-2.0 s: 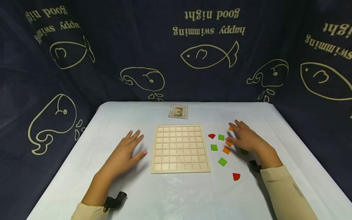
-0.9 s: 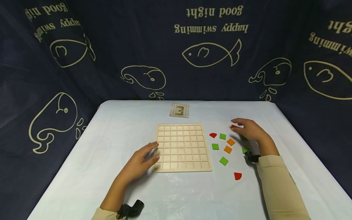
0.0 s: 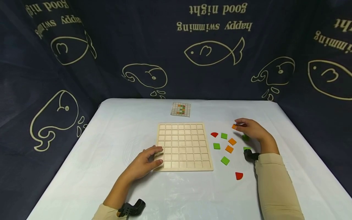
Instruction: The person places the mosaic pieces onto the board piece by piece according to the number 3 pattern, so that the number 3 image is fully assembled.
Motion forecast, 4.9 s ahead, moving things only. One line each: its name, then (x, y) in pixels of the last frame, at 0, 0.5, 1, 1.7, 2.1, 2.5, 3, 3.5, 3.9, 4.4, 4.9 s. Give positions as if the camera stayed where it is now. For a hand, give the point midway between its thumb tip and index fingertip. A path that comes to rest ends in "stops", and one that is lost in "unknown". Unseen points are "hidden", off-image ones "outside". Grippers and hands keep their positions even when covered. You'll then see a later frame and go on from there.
orange square tile: (235, 126) (235, 126) (235, 127) (235, 127) (235, 127) (235, 128) (234, 125) (225, 121) (211, 119) (196, 119) (188, 120)
right hand: (236, 125) (236, 126) (237, 127) (237, 128) (236, 128) (236, 128) (235, 126) (225, 121) (212, 119) (197, 119) (189, 120)

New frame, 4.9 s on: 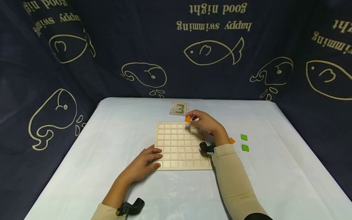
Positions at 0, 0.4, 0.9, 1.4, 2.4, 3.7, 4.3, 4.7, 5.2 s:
orange square tile: (188, 120) (182, 123) (177, 126) (174, 128) stops
right hand: (188, 120) (182, 123) (177, 125) (173, 128) (173, 131) (177, 125) (200, 121) (214, 124) (223, 132)

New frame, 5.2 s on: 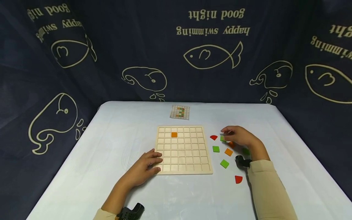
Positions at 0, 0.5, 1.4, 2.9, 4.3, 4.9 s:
green square tile: (223, 139) (223, 139) (223, 139) (218, 135) (190, 131) (182, 132)
right hand: (223, 136) (224, 139) (224, 140) (219, 137) (190, 132) (181, 132)

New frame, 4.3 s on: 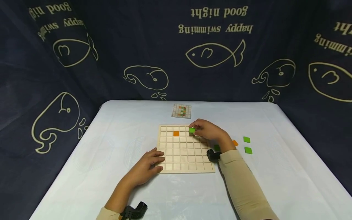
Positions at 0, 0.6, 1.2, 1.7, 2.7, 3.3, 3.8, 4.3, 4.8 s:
green square tile: (192, 130) (184, 131) stops
right hand: (192, 131) (184, 131) (182, 134) (182, 134) (184, 131) (206, 130) (216, 135) stops

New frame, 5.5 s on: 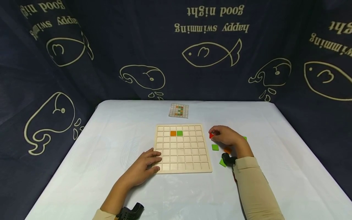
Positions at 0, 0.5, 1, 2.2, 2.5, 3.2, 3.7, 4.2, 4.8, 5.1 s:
red quarter-circle tile: (212, 136) (211, 135) (211, 135) (212, 136) (212, 135) (212, 134) (212, 134) (209, 132) (196, 130) (191, 131)
right hand: (211, 137) (212, 137) (211, 136) (213, 137) (212, 137) (212, 136) (212, 136) (208, 133) (196, 130) (191, 130)

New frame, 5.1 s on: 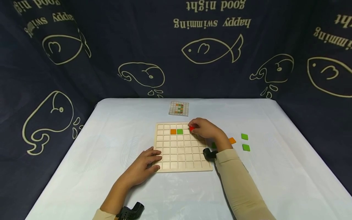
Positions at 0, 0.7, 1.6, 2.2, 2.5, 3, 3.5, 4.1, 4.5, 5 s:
right hand: (191, 129) (184, 131) (184, 132) (187, 129) (198, 129) (222, 128) (235, 132) (246, 136) stops

